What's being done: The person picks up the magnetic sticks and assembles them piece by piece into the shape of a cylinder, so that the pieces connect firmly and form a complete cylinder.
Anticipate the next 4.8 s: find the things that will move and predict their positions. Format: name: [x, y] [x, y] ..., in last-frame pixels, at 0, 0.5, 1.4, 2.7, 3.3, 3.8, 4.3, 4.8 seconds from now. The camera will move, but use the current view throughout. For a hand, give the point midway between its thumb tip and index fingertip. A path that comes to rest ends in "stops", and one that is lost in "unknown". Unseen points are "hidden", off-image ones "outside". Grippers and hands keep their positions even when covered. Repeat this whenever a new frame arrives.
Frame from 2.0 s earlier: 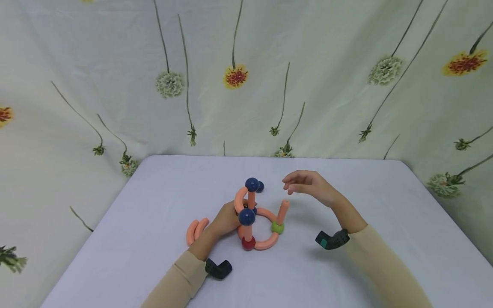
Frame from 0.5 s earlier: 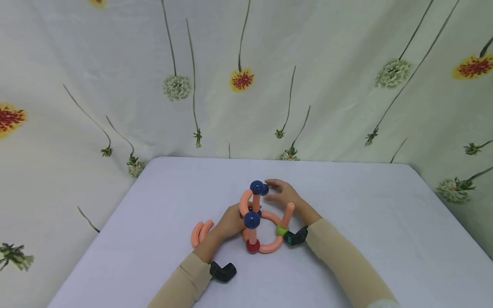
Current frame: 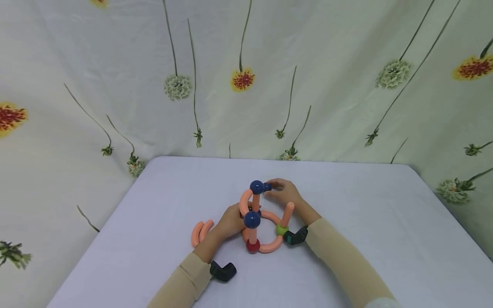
magnetic stick and ball frame: [263, 223] [263, 223] [262, 223] [264, 221] [263, 221] [263, 221] [263, 220] [270, 208]
blue magnetic ball: [267, 187] [277, 188] [291, 188] [292, 197] [289, 202] [289, 203] [288, 202] [294, 194]
right hand: [256, 188] [267, 188] [280, 189] [271, 218] [267, 227] [267, 227] [269, 229] [274, 223]

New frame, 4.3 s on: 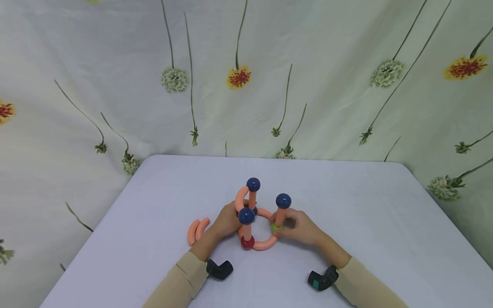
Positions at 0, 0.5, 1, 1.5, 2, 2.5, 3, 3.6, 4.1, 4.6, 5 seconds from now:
magnetic stick and ball frame: [259, 219] [266, 207] [276, 195] [273, 196] [270, 197] stops
blue magnetic ball: [283, 201] [289, 193] [298, 185] [294, 189] [290, 201] [288, 202] [281, 199] stops
left hand: [245, 207] [242, 206] [245, 211] [248, 211] [242, 206] [242, 205] [241, 205] [235, 203] [216, 207] [198, 217] [198, 220]
right hand: [264, 227] [269, 222] [277, 211] [276, 213] [269, 220] [267, 222] stops

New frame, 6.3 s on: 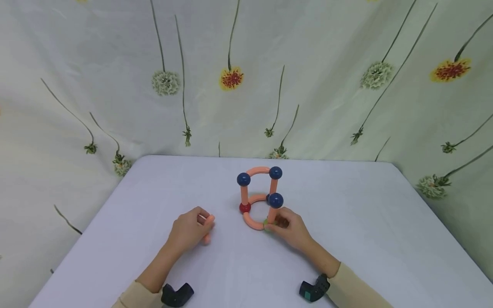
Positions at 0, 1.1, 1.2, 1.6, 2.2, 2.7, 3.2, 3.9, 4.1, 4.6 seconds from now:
curved peach magnetic stick: [207, 228] [237, 203] [239, 200] [241, 195] [247, 191] [251, 192] stops
left hand: [202, 220] [228, 195] [228, 193] [231, 187] [236, 181] [239, 181] [239, 182] [235, 187] [234, 198] [262, 217]

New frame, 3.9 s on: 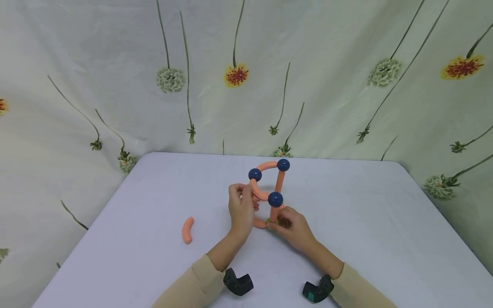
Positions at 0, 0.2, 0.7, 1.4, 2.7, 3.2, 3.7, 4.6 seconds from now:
blue magnetic ball: [275, 199] [275, 199] [275, 199] [274, 203] [256, 197] [248, 182] [249, 183] [254, 177]
curved peach magnetic stick: [257, 192] [257, 192] [257, 192] [258, 192] [254, 181] [260, 169] [259, 170] [267, 166]
left hand: [239, 186] [238, 196] [266, 215] [267, 222] [252, 220] [244, 205] [244, 205] [247, 199]
right hand: [260, 222] [260, 223] [263, 221] [269, 223] [278, 207] [275, 213] [272, 215] [269, 216]

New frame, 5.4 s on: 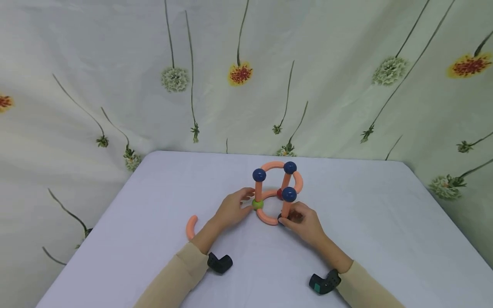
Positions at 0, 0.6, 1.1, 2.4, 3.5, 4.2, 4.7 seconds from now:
curved peach magnetic stick: [190, 227] hidden hidden [205, 224] [258, 196] [263, 194] [268, 193]
left hand: [246, 197] [221, 210] [199, 213] [199, 217] [253, 192] [256, 188] [260, 186]

